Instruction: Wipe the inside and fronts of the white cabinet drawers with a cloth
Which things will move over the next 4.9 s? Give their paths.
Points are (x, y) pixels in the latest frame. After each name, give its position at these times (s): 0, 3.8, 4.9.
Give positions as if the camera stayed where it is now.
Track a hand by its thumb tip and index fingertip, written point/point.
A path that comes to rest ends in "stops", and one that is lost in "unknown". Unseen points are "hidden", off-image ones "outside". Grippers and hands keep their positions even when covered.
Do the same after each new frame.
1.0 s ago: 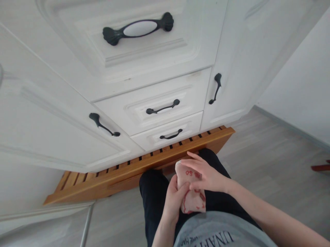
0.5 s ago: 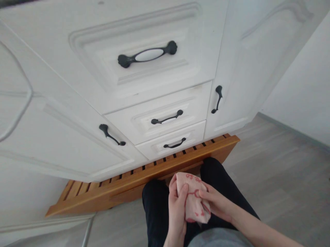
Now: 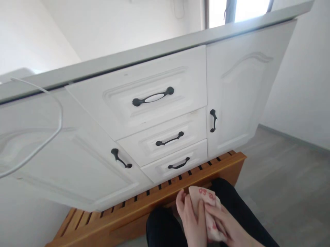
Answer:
pink and red patterned cloth: (208, 211) (174, 129) (195, 141)
white drawer with black handle: (168, 138) hidden (174, 176)
right hand: (205, 205)/(199, 198) (177, 131)/(175, 131) (200, 138)/(191, 140)

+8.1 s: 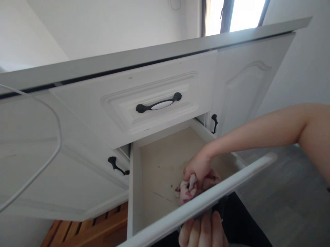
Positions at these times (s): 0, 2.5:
pink and red patterned cloth: (195, 188) (122, 241)
right hand: (199, 184)/(194, 188) (154, 232)/(137, 232)

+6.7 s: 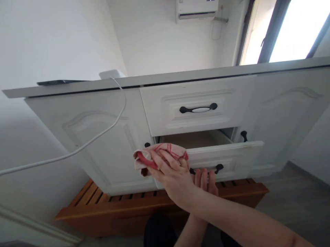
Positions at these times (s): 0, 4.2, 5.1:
pink and red patterned cloth: (159, 156) (225, 136) (213, 173)
white drawer with black handle: (205, 156) (194, 146) (194, 146)
right hand: (158, 176)/(145, 166) (219, 146)/(217, 144) (221, 177)/(214, 177)

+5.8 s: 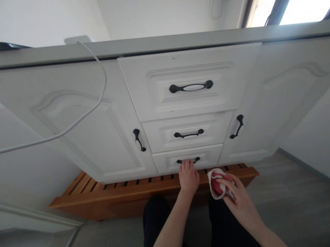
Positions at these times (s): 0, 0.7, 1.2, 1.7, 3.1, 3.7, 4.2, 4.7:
pink and red patterned cloth: (219, 183) (221, 183) (169, 156) (160, 164) hidden hidden (205, 171) (184, 161)
white drawer with black handle: (188, 158) (186, 175) (193, 190) (189, 190) (188, 188) (192, 189) (190, 189) (193, 188)
left hand: (192, 172)/(192, 162) (201, 201)/(204, 197) (210, 229)/(212, 220) (211, 233)/(212, 222) (209, 230)/(212, 222) stops
right hand: (224, 192)/(215, 181) (222, 181)/(210, 164) (172, 157)/(167, 156) (162, 170)/(156, 162) unknown

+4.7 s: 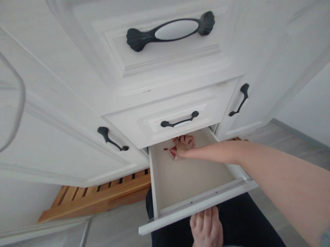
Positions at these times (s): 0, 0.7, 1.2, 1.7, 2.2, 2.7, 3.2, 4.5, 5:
pink and red patterned cloth: (179, 147) (157, 164) (162, 201) (158, 148) (187, 176) (181, 158) hidden (186, 192) (172, 206)
right hand: (171, 150)/(175, 139) (155, 157)/(152, 151) (167, 215)/(162, 206) (161, 149)/(158, 148) (188, 174)/(186, 176) (184, 166)/(183, 161) unknown

